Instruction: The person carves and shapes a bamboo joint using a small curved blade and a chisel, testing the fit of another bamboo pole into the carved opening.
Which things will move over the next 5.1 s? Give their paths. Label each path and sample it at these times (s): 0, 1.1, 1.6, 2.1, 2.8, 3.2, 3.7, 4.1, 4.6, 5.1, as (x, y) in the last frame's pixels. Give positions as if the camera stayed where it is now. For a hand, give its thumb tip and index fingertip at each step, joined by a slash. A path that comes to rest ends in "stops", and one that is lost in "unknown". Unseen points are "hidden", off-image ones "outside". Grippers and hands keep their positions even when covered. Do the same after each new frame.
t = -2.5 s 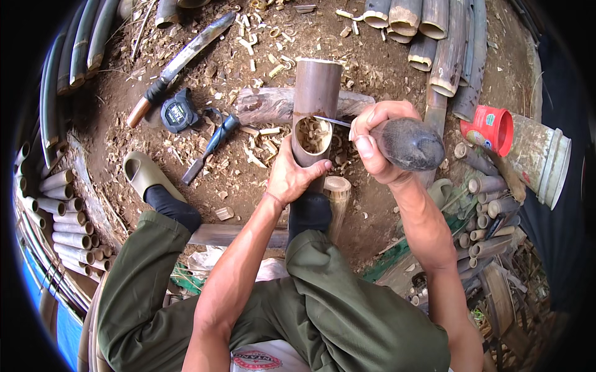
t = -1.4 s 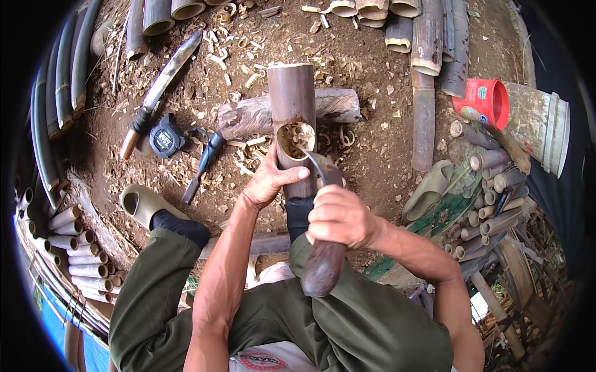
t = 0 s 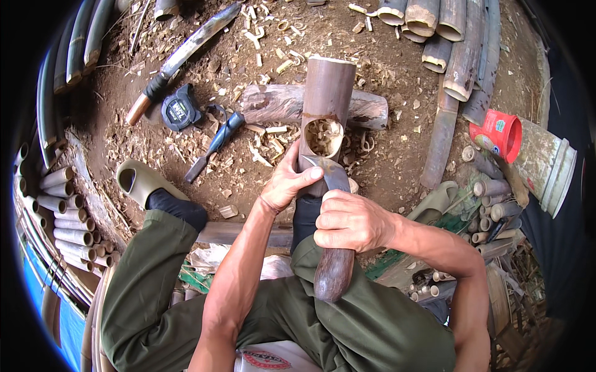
curved knife with dark wooden handle: (336, 228) (403, 133) (371, 111) (397, 185) (356, 190) (315, 199) (293, 194) (378, 151) (374, 172) (386, 171)
left hand: (322, 171)/(312, 138) (329, 153)/(310, 132) (329, 133)/(315, 138) (398, 227)/(363, 200) (349, 160)/(367, 178) (323, 176)/(317, 205) (307, 166)/(295, 175) (339, 131)/(356, 159) (354, 221)/(352, 198) (329, 185)/(335, 148)
right hand: (328, 247)/(325, 238) (392, 128)/(397, 114) (354, 94)/(360, 91) (406, 190)/(407, 172) (375, 200)/(381, 188) (320, 207)/(322, 194) (288, 195)/(299, 180) (362, 158)/(364, 142) (362, 176)/(365, 166) (392, 169)/(410, 155)

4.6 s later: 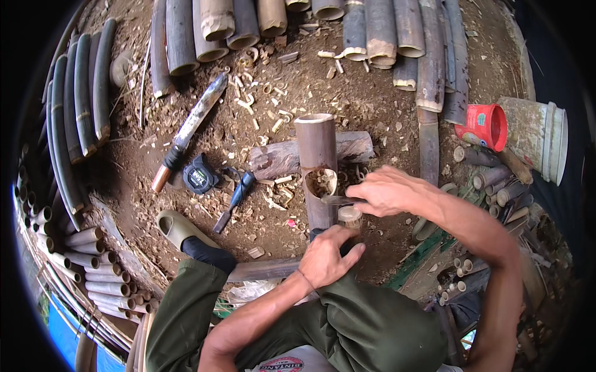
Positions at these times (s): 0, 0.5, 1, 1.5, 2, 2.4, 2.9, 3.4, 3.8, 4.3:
curved knife with dark wooden handle: (372, 197) (386, 191) (390, 211) stops
long weathered bamboo pole: (431, 51) (431, 51) (442, 30) (412, 74) (271, 161) (281, 269) (431, 207) (485, 218) (467, 315) (447, 267)
left hand: (359, 244)/(355, 225) (337, 216)/(335, 184) (323, 207)/(317, 180) (403, 29)/(399, 49) (335, 250)/(286, 153) (356, 345)/(331, 264) (414, 337)/(436, 280) (416, 332)/(444, 308) (395, 326)/(421, 296) (398, 348)/(438, 348)
right hand: (360, 206)/(361, 195) (390, 189)/(403, 173) (420, 94)/(433, 83) (373, 255)/(332, 204) (350, 241)/(363, 212) (357, 248)/(372, 232) (374, 252)/(392, 231) unknown

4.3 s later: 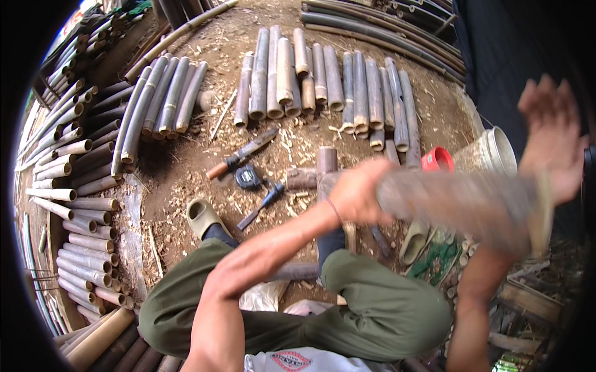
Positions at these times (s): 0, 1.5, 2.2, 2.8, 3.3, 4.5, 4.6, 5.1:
curved knife with dark wooden handle: (381, 241) (374, 209) (347, 214) (326, 217) (354, 198) (351, 209) (331, 218) (316, 177)
long weathered bamboo pole: (419, 197) (391, 117) stops
left hand: (400, 204)/(406, 151) (356, 226)/(353, 222) (343, 204)/(351, 213) (329, 204)/(321, 219) (350, 192)/(355, 202) (353, 233)/(342, 213) (321, 235)/(314, 222) (300, 176)/(299, 167)
right hand: (573, 120)/(548, 70) (377, 219)/(376, 202) (357, 214)/(355, 206) (321, 222)/(328, 208) (356, 204)/(354, 192) (346, 197)/(344, 205) (332, 201)/(328, 208) (329, 171)/(317, 172)

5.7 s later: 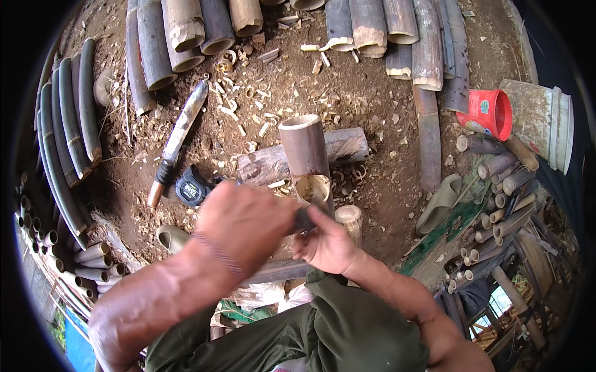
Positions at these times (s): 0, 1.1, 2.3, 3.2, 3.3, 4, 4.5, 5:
curved knife with dark wooden handle: (298, 219) (332, 232) (293, 227) (350, 193) (350, 189) (352, 224) (338, 231) (310, 230)
left hand: (269, 228)/(272, 214) (340, 266)/(324, 245) (292, 252)/(269, 243) (329, 183)/(345, 197) (317, 186)/(333, 194) (338, 206)/(359, 198) (332, 212)/(350, 213) (310, 211)/(301, 230)
right hand: (315, 206)/(292, 211) (325, 218)/(326, 224) (310, 217)/(294, 220) (354, 206)/(350, 189) (344, 209)/(343, 198) (368, 234)/(362, 215) (354, 242)/(352, 226) (305, 248)/(309, 222)

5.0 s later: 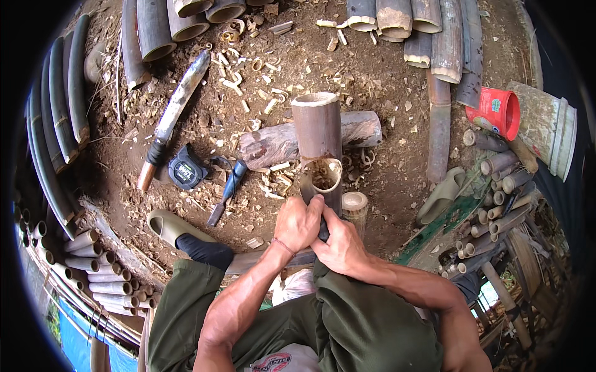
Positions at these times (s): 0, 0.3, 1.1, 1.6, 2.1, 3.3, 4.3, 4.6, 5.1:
curved knife with dark wooden handle: (319, 216) (325, 214) (372, 186) (400, 253) (399, 194) (409, 170) (356, 233) (364, 219) (348, 252)
left hand: (321, 195)/(308, 215) (331, 191)/(323, 208) (362, 222)/(363, 203) (388, 255)/(373, 219) (339, 196)/(306, 163) (340, 193)/(319, 160) (347, 188)/(323, 163) (349, 179)/(314, 162) (328, 202)/(317, 161)
right hand: (313, 235)/(318, 207) (327, 229)/(332, 199) (348, 189)/(359, 184) (391, 232)/(394, 208) (367, 185)/(378, 161) (416, 144)/(414, 147) (347, 251)/(344, 247) (356, 237)/(354, 234) (347, 269)/(341, 263)

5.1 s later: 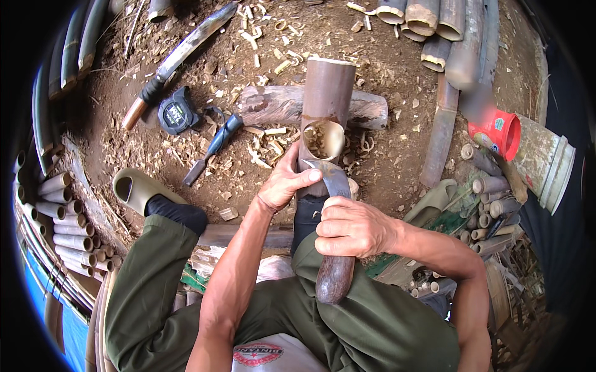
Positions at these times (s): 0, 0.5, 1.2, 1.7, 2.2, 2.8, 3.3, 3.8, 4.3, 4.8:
curved knife with dark wooden handle: (337, 228) (330, 207) (386, 125) (367, 93) (398, 151) (397, 222) stops
blue-handled chisel: (213, 148) (213, 148) (213, 148) (213, 148) (212, 131) (183, 147) (238, 139) (263, 142) hidden hidden
green bamboo mallet: (353, 188) (353, 188) (353, 188) (353, 188) (353, 188) (353, 188) (342, 238) outside (409, 215) (383, 239)
left hand: (321, 174)/(314, 136) (322, 158)/(318, 147) (338, 142)/(315, 136) (326, 141)/(309, 140) (218, 135)/(208, 124) (130, 119)/(146, 106) (196, 117)/(208, 111) (235, 113)/(242, 105) (300, 128)/(295, 111) (341, 128)/(334, 112)
right hand: (330, 252)/(325, 244) (325, 233)/(319, 226) (392, 125)/(402, 107) (345, 103)/(352, 91) (389, 157)/(404, 128) (383, 195)/(395, 183) (324, 234)/(347, 208) (439, 323)/(474, 237) (442, 264)/outside (424, 251)/(432, 342)

